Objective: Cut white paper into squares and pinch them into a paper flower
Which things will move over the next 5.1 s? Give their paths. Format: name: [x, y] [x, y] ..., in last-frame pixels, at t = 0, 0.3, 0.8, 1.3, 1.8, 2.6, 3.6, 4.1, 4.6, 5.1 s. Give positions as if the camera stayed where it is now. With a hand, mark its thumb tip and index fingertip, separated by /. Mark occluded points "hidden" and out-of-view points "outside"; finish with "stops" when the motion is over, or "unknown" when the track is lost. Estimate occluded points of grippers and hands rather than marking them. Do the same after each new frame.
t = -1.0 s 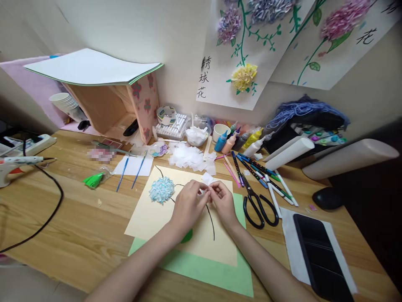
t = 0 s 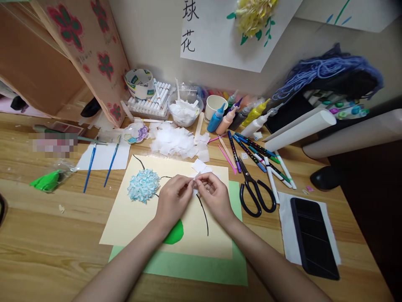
white tissue paper square: [194, 180] [195, 179] [196, 180] [195, 180] [196, 180] [195, 181] [194, 182] [201, 179] [202, 178] [198, 181]
left hand: [192, 184]/[197, 184] [192, 183]/[197, 180] [192, 184]/[198, 178] [192, 184]/[194, 182] [194, 185]/[197, 182] [193, 184]/[195, 183] [193, 185]/[193, 187] [188, 184]/[188, 185] [190, 184]/[192, 185] [179, 157]/[181, 159]
right hand: [197, 181]/[196, 182] [197, 181]/[196, 182] [198, 181]/[198, 182] [197, 182]/[197, 182] [197, 181]/[197, 181] [196, 182]/[196, 183] [195, 184]/[196, 182] [206, 175]/[207, 178] [207, 174]/[207, 177] [206, 177]/[204, 177]

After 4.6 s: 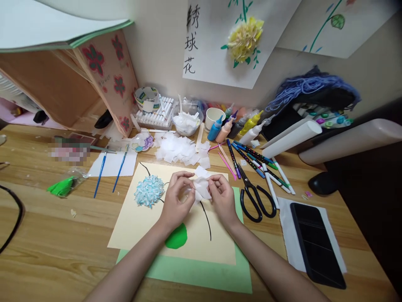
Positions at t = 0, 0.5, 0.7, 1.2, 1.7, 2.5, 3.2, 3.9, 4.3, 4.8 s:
white tissue paper square: [204, 183] [201, 186] [200, 186] [202, 178] [199, 179] [198, 180] stops
left hand: [193, 189]/[195, 189] [183, 163]/[184, 165] [179, 157]/[179, 155] [192, 185]/[197, 184] [196, 182]/[198, 183] [196, 185]/[197, 186] [194, 186]/[193, 189] [194, 182]/[196, 184] stops
right hand: [209, 179]/[209, 182] [208, 182]/[206, 182] [208, 182]/[206, 182] [203, 175]/[201, 176] [204, 177]/[204, 178] [203, 180]/[203, 181] [210, 176]/[209, 177] [201, 183]/[196, 181] stops

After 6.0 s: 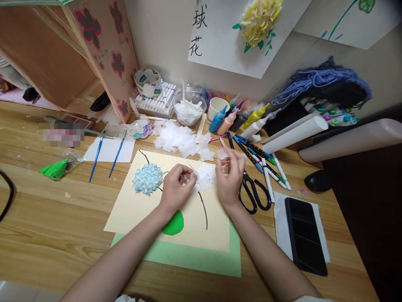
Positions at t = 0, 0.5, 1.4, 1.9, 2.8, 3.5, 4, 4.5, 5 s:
white tissue paper square: [195, 171] [194, 172] [193, 172] [194, 172] [195, 173] [197, 175] [177, 159] stops
left hand: [192, 175]/[193, 176] [194, 174]/[193, 176] [193, 173]/[193, 175] [194, 175]/[195, 178] [195, 175]/[195, 180] [193, 176]/[193, 180] [190, 172]/[193, 153] [191, 175]/[197, 170] [195, 175]/[199, 175]
right hand: [217, 162]/[217, 153] [198, 173]/[194, 171] [198, 174]/[193, 172] [198, 174]/[195, 173] [199, 173]/[196, 174] [212, 164]/[210, 165] [212, 165]/[212, 162] [212, 167]/[210, 169] [212, 169]/[210, 171]

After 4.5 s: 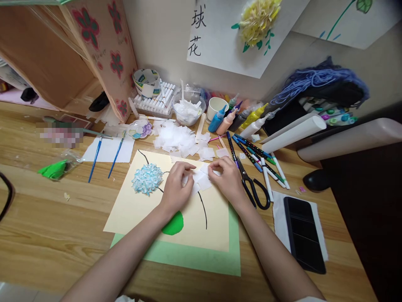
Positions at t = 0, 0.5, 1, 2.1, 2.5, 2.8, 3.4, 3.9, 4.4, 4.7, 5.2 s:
white tissue paper square: [203, 174] [202, 174] [200, 173] [196, 172] [197, 173] [197, 173] [196, 174] [196, 175] [197, 176] [196, 174] [194, 170]
left hand: [190, 175]/[196, 170] [195, 175]/[198, 175] [198, 176]/[198, 180] [195, 175]/[194, 179] [193, 179]/[194, 182] [192, 178]/[192, 181] [194, 174]/[194, 178] [195, 176]/[194, 181] [195, 176]/[194, 181] [193, 179]/[192, 184] [193, 173]/[194, 176]
right hand: [211, 167]/[210, 169] [211, 169]/[209, 171] [201, 173]/[202, 174] [200, 174]/[198, 172] [210, 166]/[208, 168] [220, 159]/[221, 154] [199, 176]/[195, 175] [201, 175]/[198, 177] [202, 173]/[201, 176] [213, 164]/[213, 166] [200, 175]/[194, 172]

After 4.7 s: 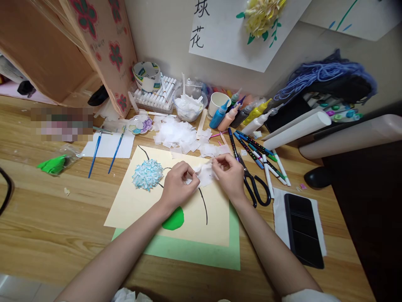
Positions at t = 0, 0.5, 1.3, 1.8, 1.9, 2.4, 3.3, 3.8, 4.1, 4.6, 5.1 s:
white tissue paper square: [197, 169] [195, 166] [194, 167] [196, 168] [196, 168] [197, 169] [193, 158] hidden hidden hidden hidden
left hand: [194, 175]/[193, 179] [194, 169]/[195, 172] [194, 170]/[194, 173] [195, 170]/[194, 170] [194, 170]/[193, 171] [195, 171]/[195, 171] [189, 164]/[191, 160] [188, 166]/[192, 161] [199, 174]/[200, 173] [199, 174]/[199, 176] [198, 174]/[196, 176]
right hand: [214, 160]/[214, 162] [201, 171]/[196, 168] [200, 173]/[193, 168] [199, 171]/[194, 168] [199, 172]/[194, 167] [198, 171]/[195, 169] [222, 153]/[222, 147] [212, 178]/[210, 181] [209, 170]/[209, 171] [202, 172]/[203, 175] [201, 170]/[203, 173]

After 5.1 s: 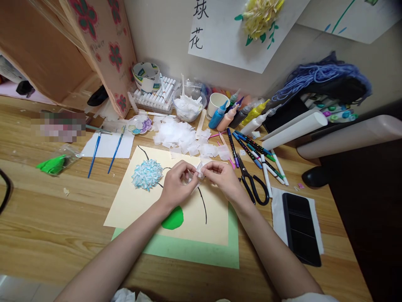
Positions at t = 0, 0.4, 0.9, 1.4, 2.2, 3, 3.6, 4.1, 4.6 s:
white tissue paper square: [200, 169] [199, 168] [200, 171] [213, 167] [209, 161] [200, 167] stops
left hand: [197, 174]/[196, 175] [195, 173]/[195, 175] [194, 174]/[193, 176] [191, 170]/[190, 171] [193, 169]/[191, 172] [196, 168]/[200, 165] [195, 167]/[201, 163] [195, 167]/[202, 163] [197, 171]/[205, 163]
right hand: [200, 169]/[202, 172] [200, 174]/[201, 171] [205, 170]/[205, 171] [216, 160]/[216, 161] [212, 157]/[214, 163] [202, 165]/[198, 171] [198, 173]/[197, 168] [198, 175]/[196, 168] [198, 171]/[198, 168]

